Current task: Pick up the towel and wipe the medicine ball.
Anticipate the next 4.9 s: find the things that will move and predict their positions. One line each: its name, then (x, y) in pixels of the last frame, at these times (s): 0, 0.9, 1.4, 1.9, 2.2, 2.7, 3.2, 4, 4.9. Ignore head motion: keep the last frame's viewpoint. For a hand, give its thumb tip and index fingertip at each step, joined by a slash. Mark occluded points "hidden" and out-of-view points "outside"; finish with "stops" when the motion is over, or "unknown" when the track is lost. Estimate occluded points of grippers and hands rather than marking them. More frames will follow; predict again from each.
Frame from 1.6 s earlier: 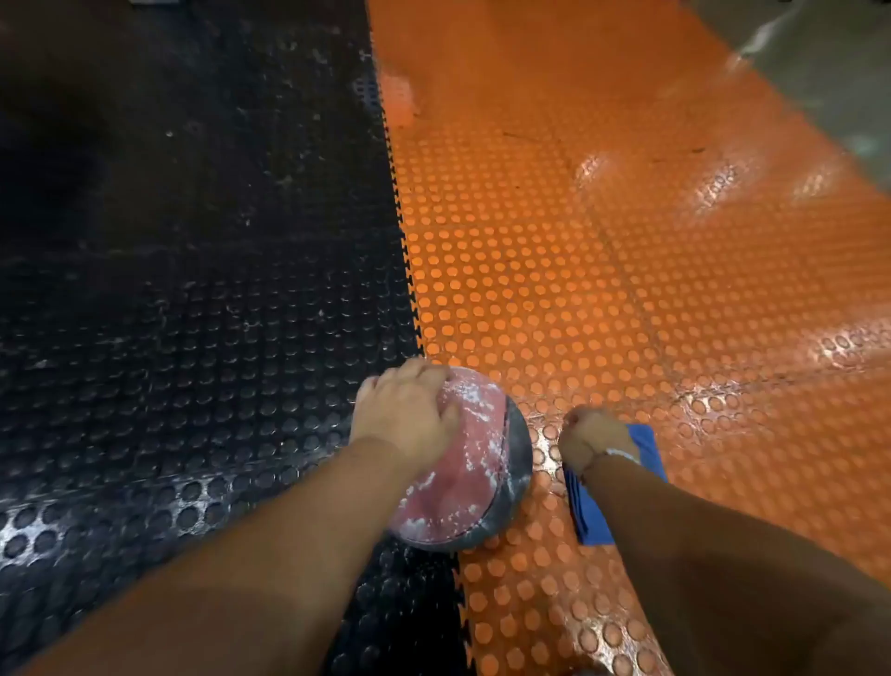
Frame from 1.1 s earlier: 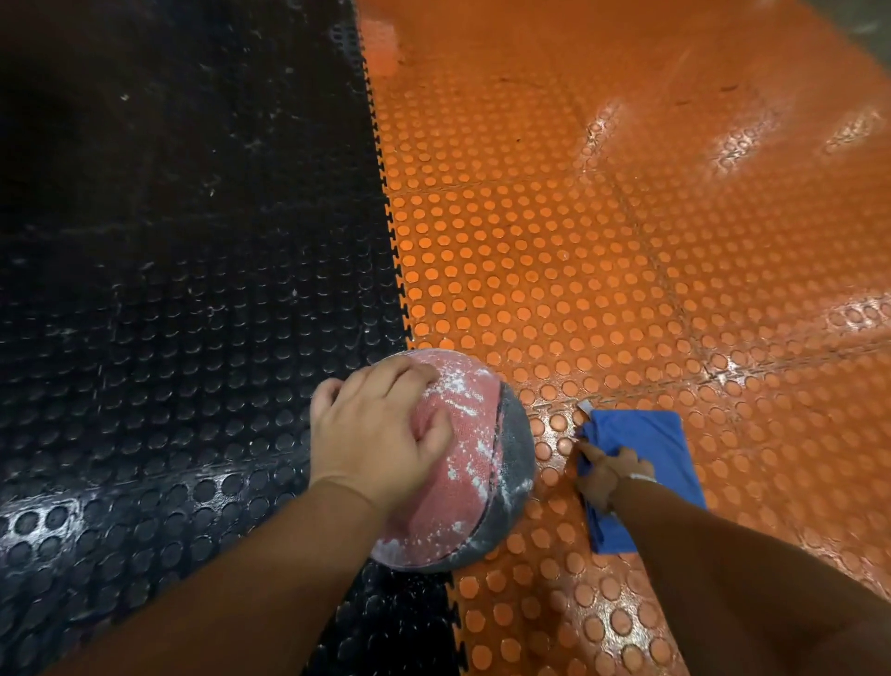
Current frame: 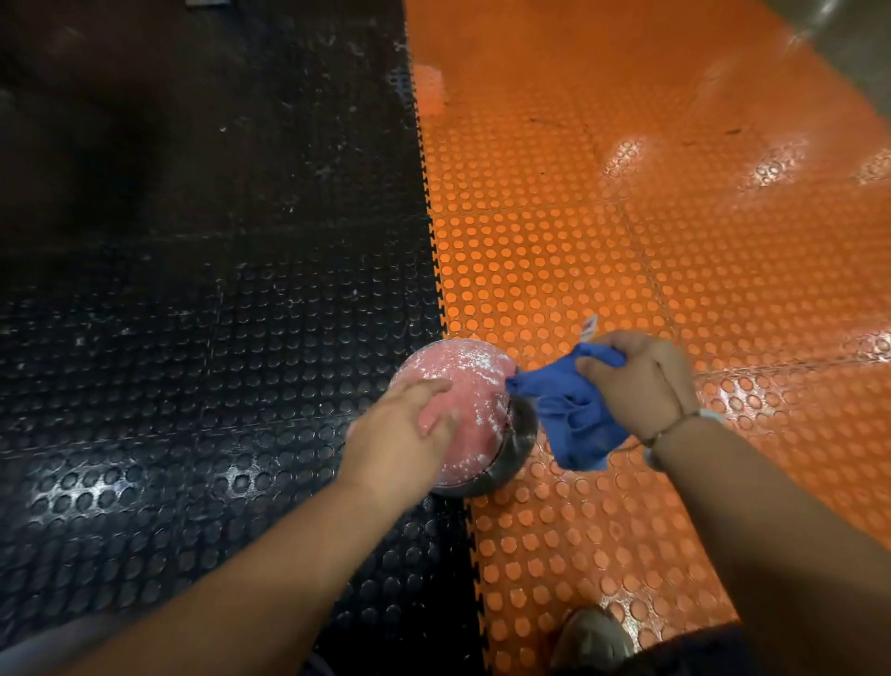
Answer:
red and black medicine ball: (461, 417) (453, 414) (451, 428) (438, 436) (437, 435) (448, 438) (448, 441) stops
blue towel: (572, 406) (517, 403) (517, 422) (478, 407) (495, 407) (514, 421) (489, 406) (488, 396) (469, 396)
left hand: (460, 405)/(459, 374) (488, 417)/(469, 341) (477, 454)/(456, 369) (453, 467)/(427, 385) (459, 468)/(430, 384) (474, 468)/(454, 386) (466, 455)/(431, 376) (462, 473)/(427, 389) (460, 467)/(424, 384)
right hand: (582, 353)/(578, 352) (507, 354)/(502, 355) (504, 379)/(493, 385) (462, 401)/(459, 397) (478, 396)/(472, 389) (496, 385)/(490, 379) (477, 392)/(486, 366) (488, 391)/(478, 369) (465, 390)/(455, 381)

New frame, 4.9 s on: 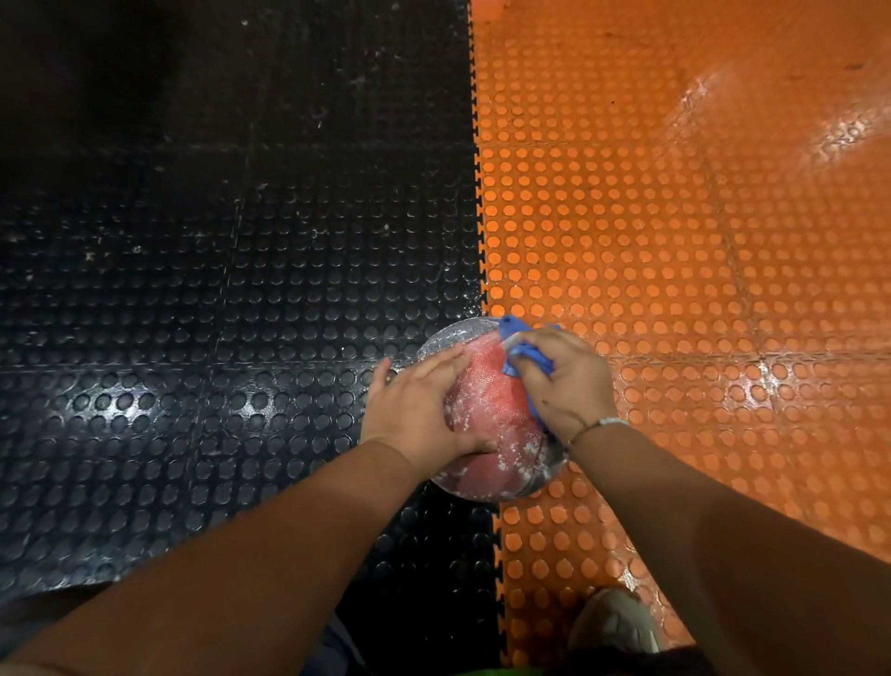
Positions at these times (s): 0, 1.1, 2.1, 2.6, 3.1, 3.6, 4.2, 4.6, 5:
red and black medicine ball: (489, 410) (458, 449) (473, 456) stops
blue towel: (525, 357) (493, 411) (486, 410) (491, 413) (498, 403) (510, 399) (518, 392) (558, 429) (489, 397)
left hand: (506, 437)/(468, 337) (459, 483)/(418, 387) (495, 500)/(457, 414) (489, 496)/(454, 406) (495, 494)/(459, 402) (492, 485)/(454, 397) (495, 481)/(448, 369) stops
right hand: (517, 349)/(506, 337) (496, 406)/(489, 374) (478, 427)/(453, 428) (496, 427)/(463, 425) (508, 415)/(477, 397) (503, 405)/(487, 381) (514, 391)/(490, 374) (558, 386)/(543, 372) (497, 408)/(480, 386)

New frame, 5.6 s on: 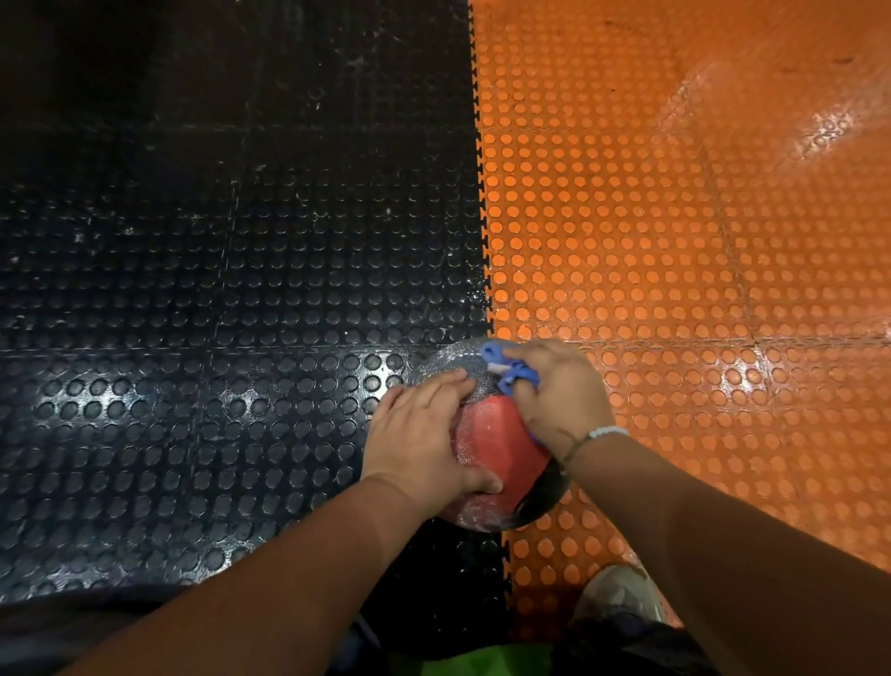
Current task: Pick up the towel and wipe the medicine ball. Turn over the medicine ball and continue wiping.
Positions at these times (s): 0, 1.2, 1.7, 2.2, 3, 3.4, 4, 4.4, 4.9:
blue towel: (512, 371) (503, 390) (569, 416) (542, 405) (535, 405) (539, 403) (526, 403) (508, 416) (491, 405)
left hand: (513, 479)/(478, 363) (503, 476)/(469, 364) (508, 483)/(472, 364) (514, 472)/(476, 357) (502, 477)/(465, 362) (497, 478)/(458, 367) (489, 478)/(451, 368) (493, 465)/(457, 360) (470, 481)/(438, 378)
right hand: (514, 366)/(501, 347) (502, 379)/(488, 359) (558, 365)/(549, 361) (530, 342)/(531, 348) (531, 346)/(524, 337) (527, 342)/(523, 346) (525, 392)/(527, 375) (498, 444)/(482, 405) (478, 436)/(475, 377)

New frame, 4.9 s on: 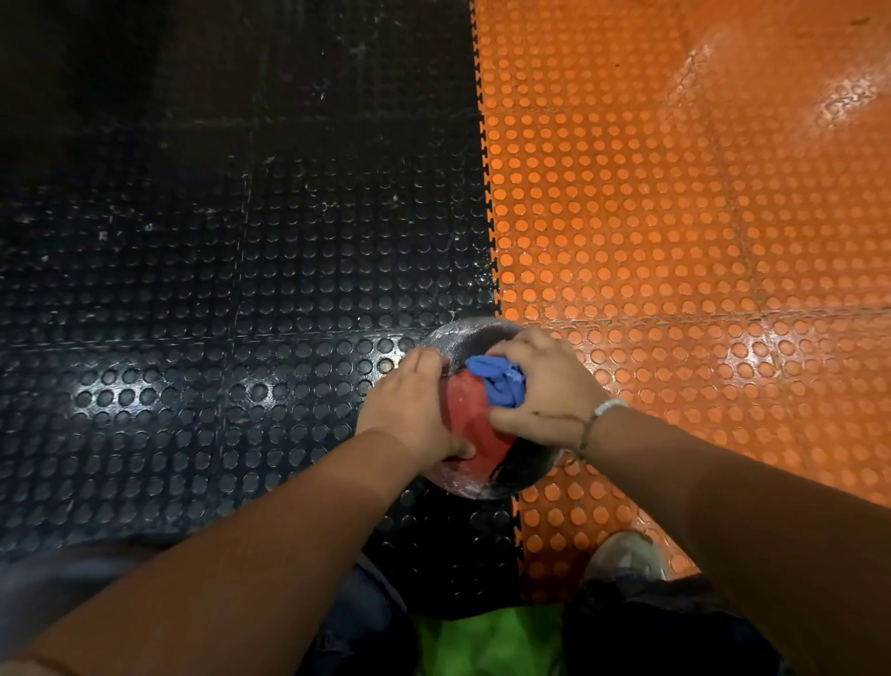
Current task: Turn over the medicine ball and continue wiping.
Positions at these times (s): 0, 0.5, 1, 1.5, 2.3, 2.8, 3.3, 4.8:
red and black medicine ball: (486, 408) (478, 415) (489, 428) (498, 429) (501, 437) (496, 449) (488, 474) (503, 469)
blue towel: (498, 379) (500, 372) (538, 357) (538, 363) (558, 363) (534, 382) (492, 451) (537, 384)
left hand: (480, 450)/(448, 357) (490, 416)/(444, 338) (499, 450)/(464, 358) (513, 449)/(482, 358) (516, 476)/(495, 376) (507, 462)/(468, 376) (498, 508)/(468, 416) (526, 494)/(484, 385)
right hand: (487, 407)/(483, 354) (480, 367)/(478, 356) (529, 354)/(551, 368) (532, 343)/(552, 360) (543, 356)/(557, 362) (522, 381)/(536, 381) (484, 448)/(475, 412) (519, 385)/(529, 382)

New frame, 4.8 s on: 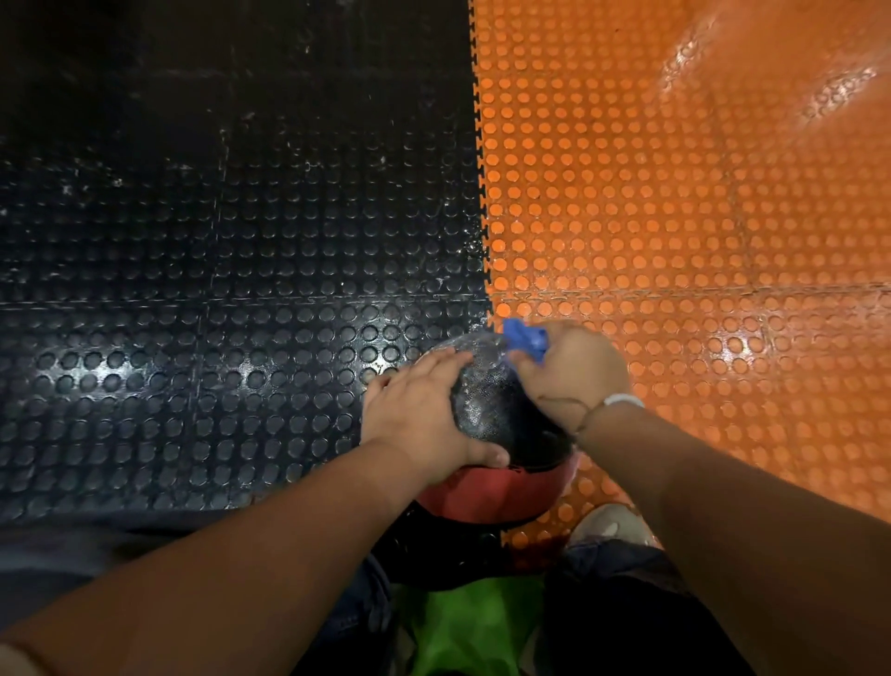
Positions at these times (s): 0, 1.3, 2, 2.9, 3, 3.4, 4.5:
blue towel: (525, 342) (492, 348) (555, 354) (514, 338) (493, 349) (507, 352) (505, 338)
left hand: (511, 454)/(470, 344) (512, 460)/(468, 344) (517, 466)/(482, 346) (512, 463)/(480, 349) (511, 458)/(475, 345) (511, 463)/(481, 348) (510, 471)/(486, 356)
right hand: (506, 342)/(516, 341) (486, 353)/(506, 360) (538, 336)/(554, 354) (508, 341)/(520, 343) (482, 348)/(495, 345) (500, 345)/(511, 348) (493, 340)/(511, 345)

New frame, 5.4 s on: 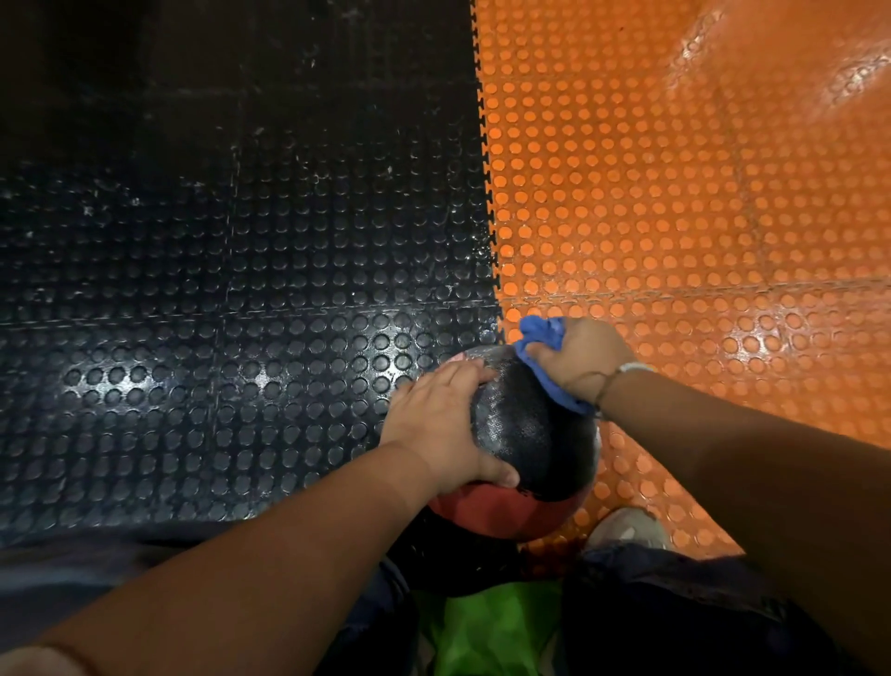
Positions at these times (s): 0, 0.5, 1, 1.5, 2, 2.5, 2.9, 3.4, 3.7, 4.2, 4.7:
red and black medicine ball: (505, 445) (507, 441) (495, 442) (512, 439) (511, 443) (508, 429) (504, 425) (510, 414) (515, 417) stops
blue towel: (542, 350) (542, 342) (512, 370) (532, 353) (518, 379) (522, 354) (525, 340) (529, 342) (573, 329) (505, 399) (554, 338)
left hand: (523, 475)/(498, 363) (532, 468)/(504, 354) (509, 472)/(474, 329) (534, 456)/(481, 347) (525, 466)/(488, 350) (523, 434)/(486, 336) (518, 423)/(479, 327) (537, 437)/(491, 322) (540, 447)/(499, 323) (537, 439)/(498, 323) (544, 440)/(499, 321)
right hand: (532, 340)/(559, 357) (532, 329)/(550, 334) (501, 368)/(515, 352) (513, 352)/(534, 350) (499, 384)/(505, 365) (503, 353)/(523, 350) (509, 337)/(528, 331) (517, 337)/(531, 338) (558, 321)/(580, 326) (484, 397)/(490, 378) (542, 328)/(557, 320)

